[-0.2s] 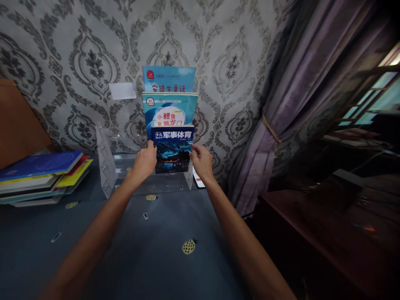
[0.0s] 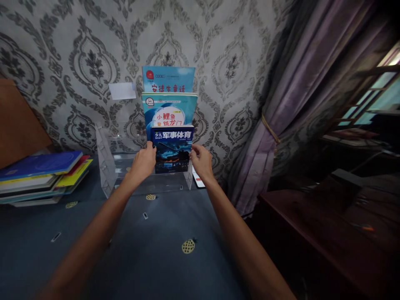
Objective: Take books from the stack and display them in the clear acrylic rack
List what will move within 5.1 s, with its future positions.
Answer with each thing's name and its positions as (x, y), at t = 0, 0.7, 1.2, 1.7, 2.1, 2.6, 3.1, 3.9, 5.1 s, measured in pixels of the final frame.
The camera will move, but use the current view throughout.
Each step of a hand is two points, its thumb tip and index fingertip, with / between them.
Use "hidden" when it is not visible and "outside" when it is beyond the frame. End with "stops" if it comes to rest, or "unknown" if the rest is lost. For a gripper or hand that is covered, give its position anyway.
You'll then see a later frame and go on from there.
royal blue notice booklet: (42, 165) (42, 165) (28, 166) (32, 167) (26, 174) (52, 235) (123, 263) (140, 275) (138, 275)
left hand: (155, 149)/(153, 148) (151, 153)/(149, 151) (71, 168)/(63, 162) (63, 172)/(61, 170) (42, 184)/(55, 178) (54, 253)/(78, 241) outside/(140, 284) outside/(139, 287) (117, 253)/(127, 235)
right hand: (192, 150)/(187, 146) (194, 148)/(193, 140) (194, 151)/(197, 139) (147, 222)/(135, 217) (145, 229)/(134, 228) (144, 231)/(134, 232) (132, 260)/(121, 250) (149, 232)/(146, 214) outside/(158, 289)

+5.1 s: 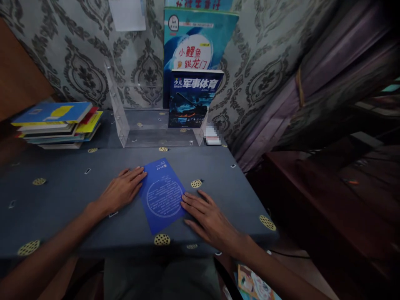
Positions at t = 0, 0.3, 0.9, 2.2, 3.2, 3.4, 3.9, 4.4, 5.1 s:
royal blue notice booklet: (162, 195) (165, 201) (163, 207) (173, 144) (183, 129) (189, 101) (198, 80) (194, 94) (190, 102)
left hand: (143, 184)/(147, 174) (146, 210)/(150, 184) (148, 242)/(165, 211) (166, 150)/(167, 154) (166, 135)/(161, 143) (170, 112)/(168, 119) (173, 94)/(172, 102) (173, 103)/(173, 109) (172, 105)/(167, 107)
right hand: (186, 220)/(176, 205) (186, 225)/(177, 209) (185, 246)/(179, 221) (187, 150)/(190, 160) (197, 141)/(195, 144) (209, 115)/(203, 117) (221, 91)/(216, 90) (218, 94)/(215, 94) (210, 108)/(207, 109)

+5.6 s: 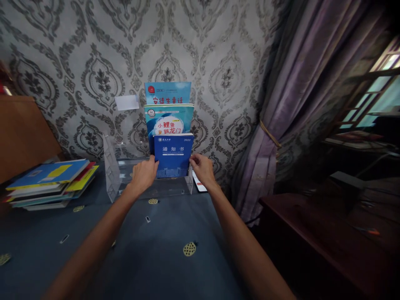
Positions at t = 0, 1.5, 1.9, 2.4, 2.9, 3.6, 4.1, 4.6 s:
right hand: (191, 160)/(189, 161) (189, 155)/(187, 150) (189, 155)/(187, 150) (189, 156)/(186, 151) (190, 156)/(186, 151) (189, 155)/(187, 151) stops

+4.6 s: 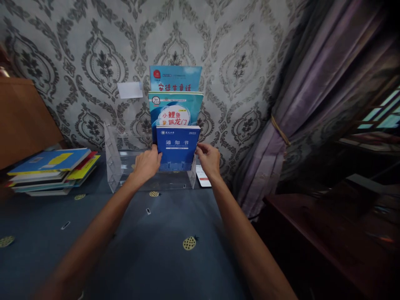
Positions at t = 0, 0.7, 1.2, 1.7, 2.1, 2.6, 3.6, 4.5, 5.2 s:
light blue book with yellow heart: (51, 161) (51, 161) (51, 161) (49, 161) (48, 179) (76, 233) (119, 246) (123, 244) (120, 239)
left hand: (160, 154)/(155, 151) (159, 157)/(156, 153) (104, 169)/(102, 160) (67, 170)/(68, 167) (61, 196)/(71, 184) (88, 259)/(102, 239) (101, 223)/(111, 212) (110, 262)/(121, 230) (109, 265)/(118, 252)
right hand: (196, 148)/(194, 144) (207, 141)/(203, 137) (192, 140)/(186, 131) (136, 235)/(129, 238) (140, 237)/(130, 237) (141, 233)/(131, 231) (132, 243)/(130, 224) (145, 285)/(140, 249) (147, 257)/(146, 229)

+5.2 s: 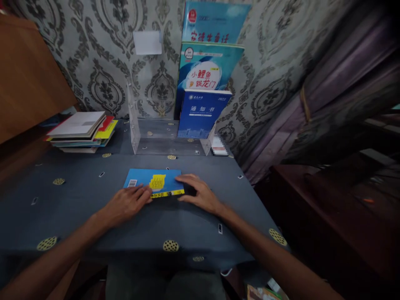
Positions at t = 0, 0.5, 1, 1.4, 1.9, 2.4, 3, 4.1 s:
light blue book with yellow heart: (155, 183) (162, 163) (173, 183) (171, 185) (171, 186) (171, 186) (169, 185) (168, 184)
left hand: (148, 200)/(151, 194) (141, 164)/(139, 175) (159, 177)/(151, 185) (154, 162)/(156, 164) (156, 163)/(159, 163) stops
right hand: (177, 196)/(173, 180) (180, 169)/(176, 165) (183, 166)/(186, 174) (186, 169)/(186, 175) (168, 172)/(158, 168) (181, 166)/(173, 163) (181, 188)/(174, 186) (172, 202)/(163, 194)

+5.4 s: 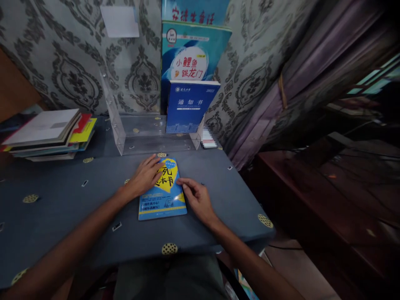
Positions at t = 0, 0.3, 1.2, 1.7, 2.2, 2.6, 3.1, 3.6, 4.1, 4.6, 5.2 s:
light blue book with yellow heart: (162, 189) (162, 190) (161, 188) (161, 189) (162, 188) (161, 189) (162, 188) (155, 191) (151, 188) (154, 188) (155, 188)
left hand: (160, 172)/(164, 165) (161, 165)/(166, 159) (151, 164)/(155, 161) (151, 164)/(155, 160) (150, 164)/(155, 161) (149, 165)/(150, 155) (146, 159)/(144, 154) (163, 174)/(165, 163) (180, 182)/(179, 171) (181, 180)/(180, 171) (179, 175)/(177, 171)
right hand: (183, 184)/(176, 181) (179, 179)/(170, 174) (181, 176)/(173, 172) (187, 220)/(178, 216) (166, 242)/(155, 230) (175, 192)/(172, 181) (172, 168)/(170, 159) (183, 158)/(177, 157) (184, 157)/(179, 161) (186, 156)/(181, 160) (189, 156)/(183, 159)

